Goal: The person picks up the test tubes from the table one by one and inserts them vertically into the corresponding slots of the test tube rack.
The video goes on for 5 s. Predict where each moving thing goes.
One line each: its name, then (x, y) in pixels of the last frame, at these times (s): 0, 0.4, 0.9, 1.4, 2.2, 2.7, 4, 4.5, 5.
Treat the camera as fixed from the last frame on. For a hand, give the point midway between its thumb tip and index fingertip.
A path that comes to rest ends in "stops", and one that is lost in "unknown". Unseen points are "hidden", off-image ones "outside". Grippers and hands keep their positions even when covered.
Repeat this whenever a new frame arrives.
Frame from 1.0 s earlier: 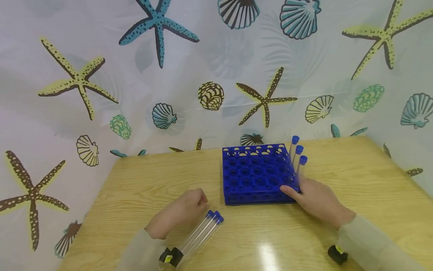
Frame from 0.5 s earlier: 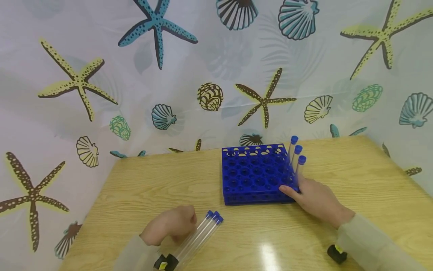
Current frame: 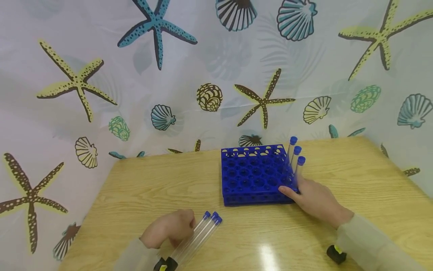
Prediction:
clear test tube with blue cap: (191, 236) (192, 235) (192, 232) (190, 228) (223, 200) (250, 191) (282, 170) (283, 178) (283, 176)
left hand: (193, 226) (195, 225) (195, 224) (195, 218) (226, 193) (253, 181) (282, 165) (282, 173) (276, 174)
right hand: (283, 174) (283, 174) (284, 173) (286, 180) (287, 183) (287, 179) stops

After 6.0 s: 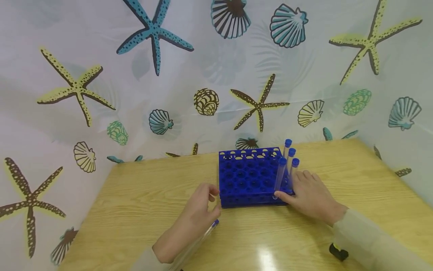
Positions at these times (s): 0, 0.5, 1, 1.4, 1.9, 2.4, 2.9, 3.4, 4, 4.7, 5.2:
clear test tube with blue cap: (194, 240) (194, 240) (194, 240) (194, 240) (193, 239) (197, 219) (208, 195) (224, 178) (247, 162) (267, 154) (273, 158)
left hand: (221, 196) (206, 215) (195, 230) (196, 231) (195, 231) (198, 212) (210, 194) (225, 178) (246, 165) (265, 157) (272, 159)

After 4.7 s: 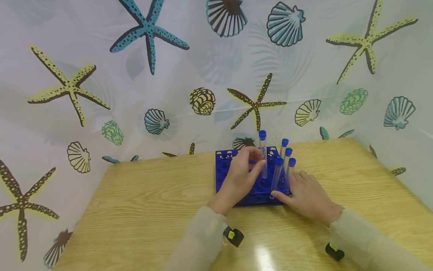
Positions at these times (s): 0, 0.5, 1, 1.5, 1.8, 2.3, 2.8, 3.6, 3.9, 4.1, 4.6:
clear test tube with blue cap: (264, 154) (270, 158) (272, 159) (270, 167) stops
left hand: (262, 157) (268, 159) (269, 161) (269, 167) (270, 168) (261, 174) (245, 189) (209, 212) (197, 222) (190, 230) (191, 242)

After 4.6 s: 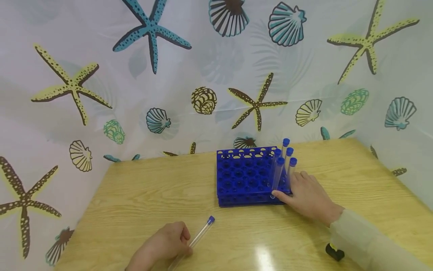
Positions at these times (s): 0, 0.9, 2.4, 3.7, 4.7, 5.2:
clear test tube with blue cap: (191, 244) (191, 241) (226, 179) (265, 145) (268, 154) (268, 156)
left hand: (192, 240) (192, 238) (227, 182) (265, 148) (267, 157) (268, 159)

